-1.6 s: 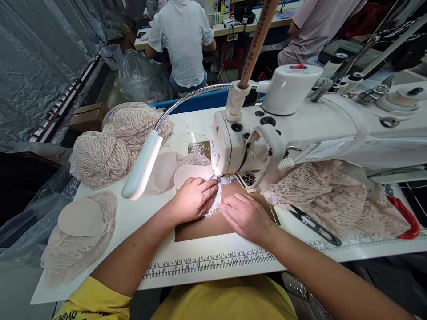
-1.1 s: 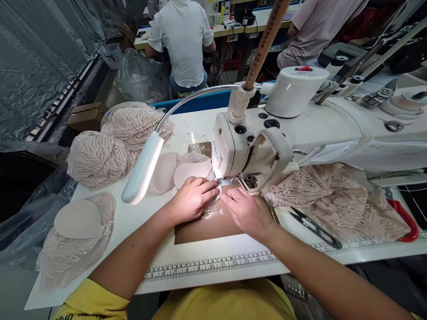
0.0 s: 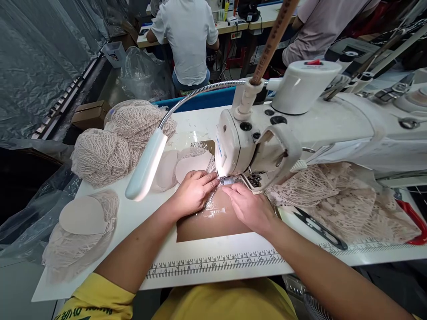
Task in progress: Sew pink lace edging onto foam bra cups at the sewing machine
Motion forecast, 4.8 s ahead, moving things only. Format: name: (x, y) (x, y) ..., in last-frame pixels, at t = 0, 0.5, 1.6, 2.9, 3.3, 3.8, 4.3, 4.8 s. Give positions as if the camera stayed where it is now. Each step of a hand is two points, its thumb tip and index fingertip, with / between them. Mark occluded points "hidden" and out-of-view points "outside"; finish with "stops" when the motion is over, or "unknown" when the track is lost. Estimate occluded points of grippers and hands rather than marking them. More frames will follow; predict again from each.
pink lace foam bra cup: (195, 166) (198, 181) (196, 184) (196, 190) (199, 182) (193, 176) (192, 170) (185, 167)
left hand: (213, 190)/(220, 180) (212, 197)/(208, 191) (203, 213)/(217, 202) (205, 205)/(205, 201) (212, 203)/(221, 195) (213, 197)/(222, 185) (209, 191)/(220, 185) (208, 189)/(212, 177)
right hand: (236, 195)/(222, 187) (235, 193)/(224, 187) (235, 194)/(224, 188) (233, 230)/(222, 223) (239, 217)/(226, 210) (239, 211)/(227, 207) (237, 202)/(222, 195) (261, 210)/(246, 199)

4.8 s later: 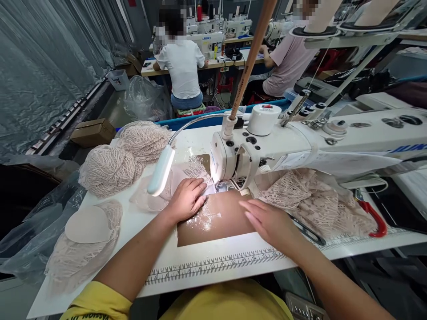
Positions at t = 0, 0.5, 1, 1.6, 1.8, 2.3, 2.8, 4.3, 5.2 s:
pink lace foam bra cup: (185, 177) (186, 193) (213, 234) (212, 237) (212, 237) (213, 242) (213, 249) (224, 265) (252, 252)
pink lace foam bra cup: (147, 195) (147, 195) (147, 195) (147, 195) (147, 195) (147, 195) (147, 195) (147, 195) (180, 229)
black thread snips: (310, 232) (285, 237) (263, 225) (236, 209) (231, 209) (226, 209) (223, 210) (226, 221) (237, 229)
left hand: (205, 196)/(208, 185) (194, 208)/(202, 212) (209, 215)/(208, 193) (214, 211)/(213, 210) (214, 211)/(217, 207) (214, 214)/(217, 210) (219, 219)/(205, 226) (216, 225)/(217, 226) (188, 200)/(185, 201)
right hand: (251, 212)/(239, 204) (293, 240)/(276, 228) (287, 233)/(278, 226) (232, 211)/(223, 201) (225, 212)/(217, 202) (220, 211)/(216, 208) (216, 212)/(212, 212) (222, 224)/(213, 217) (245, 227)/(242, 233)

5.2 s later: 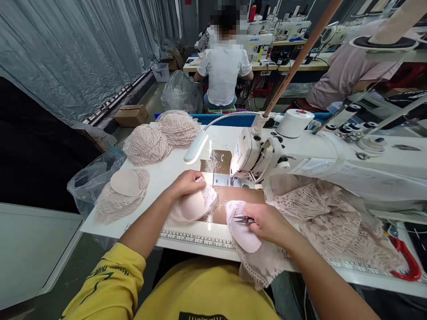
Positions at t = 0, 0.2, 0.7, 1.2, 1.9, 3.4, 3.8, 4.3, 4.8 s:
pink lace foam bra cup: (194, 204) (197, 205) (200, 221) (201, 221) (202, 221) (203, 217) (204, 219) (205, 221) (201, 220)
black thread snips: (244, 220) (242, 200) (230, 194) (233, 198) (232, 197) (230, 195) (229, 196) (229, 197) (266, 216)
left hand: (205, 184)/(202, 184) (211, 184)/(208, 187) (221, 199)/(218, 196) (221, 197)/(221, 199) (223, 198)/(222, 201) (220, 195)/(218, 198) (223, 196)/(218, 198) (224, 198)/(217, 202) (202, 170)/(209, 185)
right hand: (252, 221)/(248, 224) (233, 203)/(228, 194) (223, 194)/(221, 197) (228, 199)/(225, 194) (227, 196)/(222, 196) (227, 196)/(222, 192) (223, 197)/(219, 195) (222, 197)/(218, 196) (252, 220)/(254, 213)

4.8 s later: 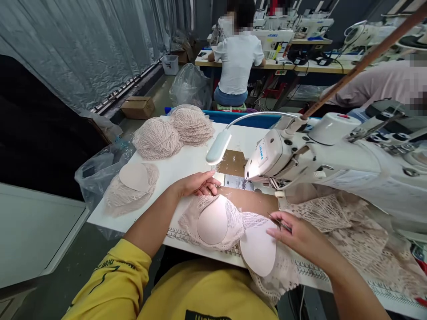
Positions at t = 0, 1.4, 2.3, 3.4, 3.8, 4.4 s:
pink lace foam bra cup: (265, 252) (187, 122) (188, 118) stops
pink lace foam bra cup: (211, 222) (158, 138) stops
black thread snips: (281, 224) hidden (286, 216) (336, 276) (327, 230) (234, 231)
pink lace foam bra cup: hidden hidden hidden (326, 296) outside (216, 267)
pink lace foam bra cup: hidden hidden hidden hidden (323, 291) (215, 219)
left hand: (216, 171)/(221, 186) (156, 131)/(158, 130) (190, 192)/(194, 180) unknown
right hand: (266, 227)/(267, 219) (192, 120)/(188, 118) (286, 218)/(282, 214) (365, 298)/(338, 278) (369, 253)/(334, 229) (243, 248)/(227, 234)

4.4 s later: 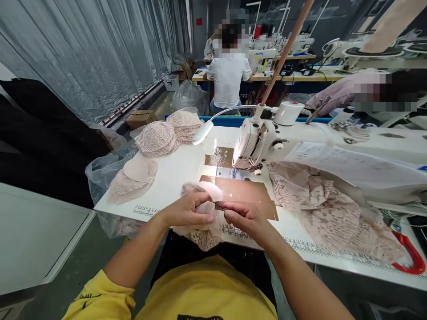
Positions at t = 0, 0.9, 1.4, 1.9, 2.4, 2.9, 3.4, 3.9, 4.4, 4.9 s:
black thread snips: (223, 208) (292, 213) stops
pink lace foam bra cup: (204, 229) (223, 237) (257, 242) (237, 215) (225, 228) (228, 240) (223, 224) (224, 223) (224, 224) (226, 216)
pink lace foam bra cup: (202, 191) (209, 174) (208, 175) (181, 176) (181, 176) (181, 176) (181, 176) (181, 176) (181, 176) (180, 167)
left hand: (215, 219)/(212, 213) (232, 211)/(237, 206) (201, 185)/(207, 187) (209, 230)/(219, 191) (206, 231)/(219, 233) (217, 226)/(218, 227) (222, 207)/(211, 220) (227, 205)/(223, 207) (228, 197)/(224, 208) (194, 174)/(198, 166)
right hand: (225, 212)/(215, 207) (236, 219)/(224, 211) (269, 224)/(256, 216) (235, 232)/(233, 228) (234, 217)/(234, 218) (230, 227)/(227, 213) (236, 211)/(234, 221) (231, 205)/(237, 215) (229, 202)/(231, 208) (239, 196)/(241, 203)

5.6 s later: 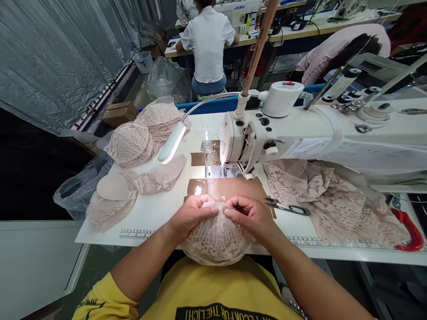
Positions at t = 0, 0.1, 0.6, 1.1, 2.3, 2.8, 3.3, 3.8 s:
pink lace foam bra cup: (216, 236) (205, 211) (206, 183) (210, 182) (200, 175) (171, 208) (171, 208) (147, 200)
pink lace foam bra cup: (160, 177) (160, 177) (160, 177) (160, 177) (160, 177) (157, 170) (204, 223) (383, 250)
left hand: (217, 207)/(211, 210) (196, 192)/(194, 193) (226, 191)/(226, 195) (225, 188)/(228, 184) (216, 181)/(220, 171) (162, 178)/(164, 174) (184, 217)/(193, 211) (169, 206)/(169, 192)
right hand: (226, 211)/(228, 215) (234, 207)/(231, 202) (237, 189)/(226, 190) (233, 191)/(226, 187) (235, 187)/(225, 180) (231, 187)/(222, 182) (213, 224)/(202, 207) (334, 243)/(344, 219)

